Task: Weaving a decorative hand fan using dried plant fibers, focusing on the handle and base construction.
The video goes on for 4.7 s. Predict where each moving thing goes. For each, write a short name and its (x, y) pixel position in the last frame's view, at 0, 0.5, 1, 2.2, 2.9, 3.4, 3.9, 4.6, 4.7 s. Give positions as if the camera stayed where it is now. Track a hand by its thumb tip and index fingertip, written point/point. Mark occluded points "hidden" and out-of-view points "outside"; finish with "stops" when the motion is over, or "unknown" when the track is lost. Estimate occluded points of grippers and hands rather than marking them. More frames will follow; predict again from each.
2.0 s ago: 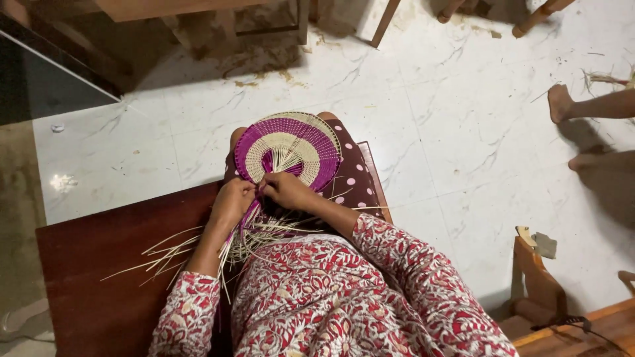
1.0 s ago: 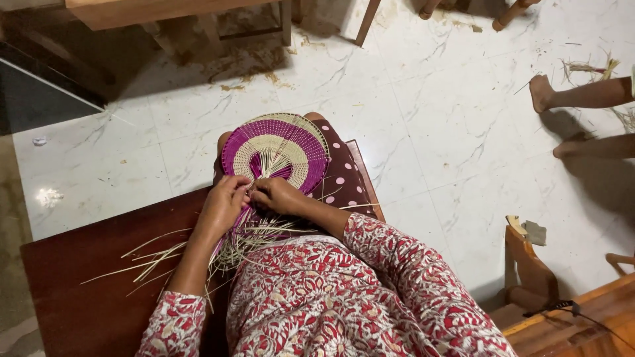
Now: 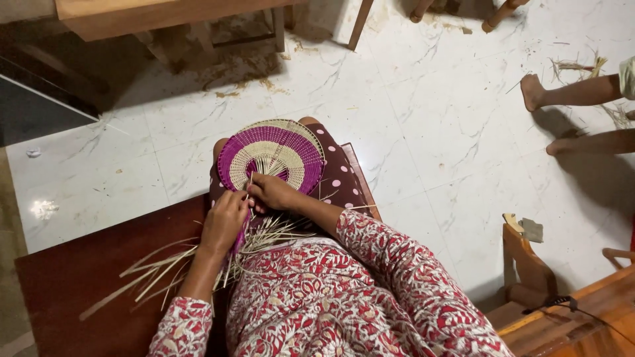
purple and cream woven fan with fiber handle: (266, 169) (265, 167) (263, 168) (258, 169) (252, 162) (265, 160) (291, 119) (227, 163) (228, 166)
left hand: (250, 204)/(249, 198) (242, 208)/(247, 203) (244, 206)/(249, 204) (234, 195)/(232, 196) (246, 203)/(228, 197) (218, 202)/(219, 191) (177, 179)/(149, 156) (182, 143)/(178, 128) (188, 146)/(182, 126)
right hand: (246, 187)/(248, 191) (249, 209)/(250, 193) (244, 214)/(249, 204) (256, 213)/(256, 208) (267, 161)/(265, 156) (298, 114)/(304, 122) (352, 114)/(347, 125) (289, 211)/(280, 206) (289, 211)/(278, 201)

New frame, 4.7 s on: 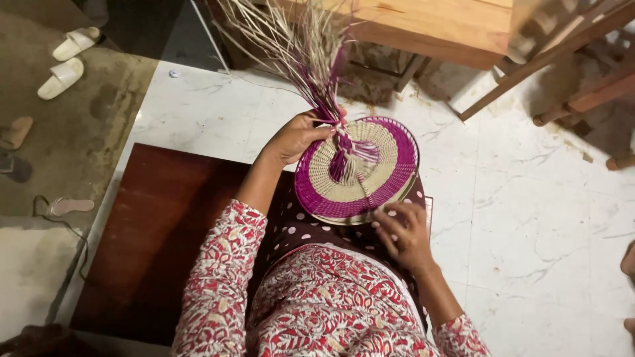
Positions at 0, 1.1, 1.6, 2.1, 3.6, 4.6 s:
purple and cream woven fan with fiber handle: (353, 164) (384, 192) (382, 190) (383, 191) (385, 192) (389, 194)
left hand: (337, 132)/(342, 115) (395, 143)/(396, 151) (400, 149)/(403, 141) (407, 155)/(398, 147) (402, 143)/(383, 158) (396, 151)/(382, 167)
right hand: (375, 227)/(372, 214) (407, 145)/(409, 154) (414, 146)/(413, 153) (412, 144)/(414, 142) (405, 155)/(413, 154) (417, 151)/(415, 157)

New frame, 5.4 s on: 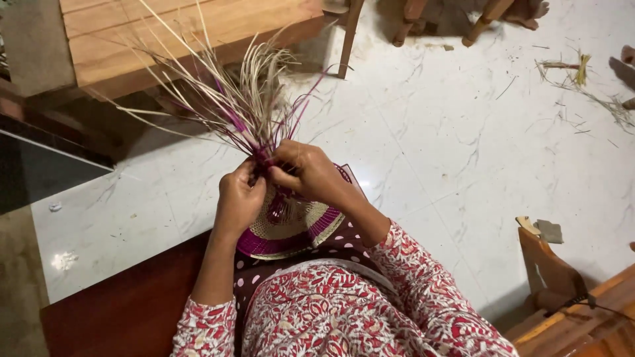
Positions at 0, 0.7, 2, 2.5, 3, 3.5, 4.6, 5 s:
purple and cream woven fan with fiber handle: (282, 206) (266, 198) (271, 196) (265, 197) (271, 198) (277, 199) (289, 208) (295, 207)
left hand: (270, 179)/(268, 179) (256, 164)/(249, 178) (239, 153)/(235, 148) (228, 150)/(232, 170) (244, 170)/(250, 173) (260, 177)/(253, 176) (274, 180)/(264, 180) (270, 179)/(262, 177)
right hand: (270, 169)/(274, 170) (305, 174)/(296, 168) (321, 110)/(333, 60) (291, 178)/(273, 156) (308, 167)/(291, 153) (296, 163)/(290, 151) (275, 190)/(281, 195) (272, 186)/(276, 160)

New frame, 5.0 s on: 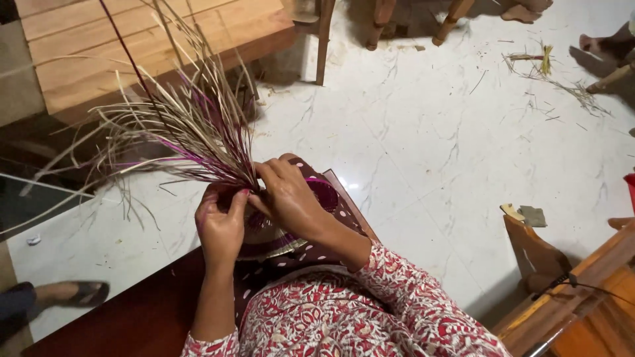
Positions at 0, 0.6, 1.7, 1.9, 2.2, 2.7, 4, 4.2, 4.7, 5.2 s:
purple and cream woven fan with fiber handle: (276, 218) (274, 217) (270, 217) (267, 216) (261, 222) (262, 225) (261, 222) (261, 221) (257, 222) (252, 227)
left hand: (248, 193)/(240, 191) (242, 190)/(225, 184) (245, 183)/(227, 174) (234, 182)/(226, 177) (222, 179)/(216, 160) (239, 200)/(203, 171) (243, 178)/(239, 190) (238, 173)/(242, 189) (240, 182)/(241, 201) (239, 159)/(239, 168)
right hand: (250, 199)/(252, 173) (254, 185)/(250, 169) (283, 121)/(282, 95) (272, 159)/(277, 124) (242, 201)/(241, 174) (222, 183)/(224, 173) (258, 178)/(257, 175) (253, 182)/(254, 180) (256, 181)/(256, 181) (252, 188)/(252, 190)

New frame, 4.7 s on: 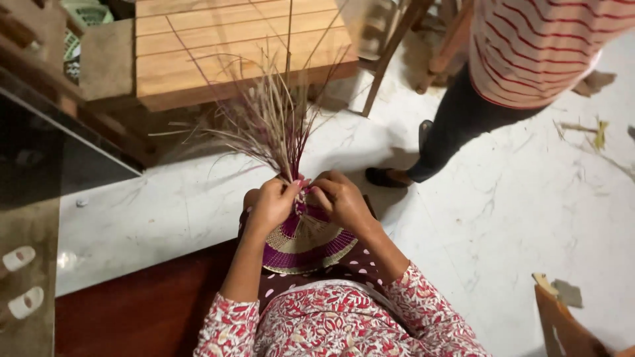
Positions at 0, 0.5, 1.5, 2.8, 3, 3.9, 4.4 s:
left hand: (299, 183)/(294, 202) (304, 164)/(299, 172) (295, 134)/(301, 150) (294, 136)/(300, 166) (288, 123)/(291, 156) (312, 142)/(311, 160) (308, 146)/(303, 171)
right hand: (312, 187)/(310, 186) (309, 191)/(307, 193) (298, 206)/(303, 200) (286, 199)/(298, 194) (286, 201)/(297, 195) (317, 93)/(312, 72) (337, 89)/(334, 85)

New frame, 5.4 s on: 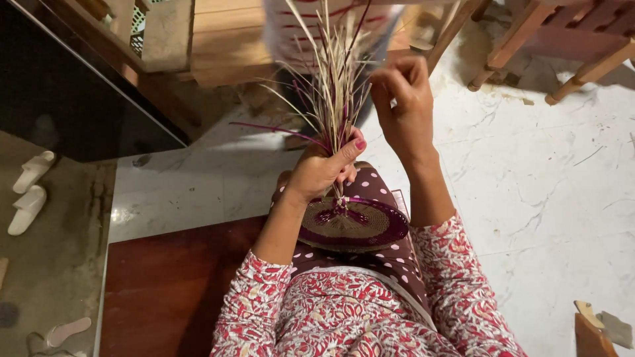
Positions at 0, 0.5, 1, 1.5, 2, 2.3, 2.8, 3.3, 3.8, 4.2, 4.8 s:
left hand: (364, 141)/(364, 144) (352, 134)/(352, 136) (353, 129)/(352, 132) (358, 124)/(354, 136) (350, 128)/(351, 122) (350, 119)/(351, 97) (351, 123)/(347, 104) (346, 126)/(343, 101) (353, 138)/(363, 134) (360, 144)/(372, 160) (359, 156)/(354, 191)
right hand: (379, 76)/(373, 66) (396, 98)/(392, 97) (382, 119)/(383, 116) (355, 111)/(360, 109) (354, 122)/(354, 122) (341, 144)/(332, 142) (344, 127)/(326, 122) (333, 132)/(330, 130) (377, 96)/(375, 95) (356, 118)/(349, 135) (346, 136)/(350, 138)

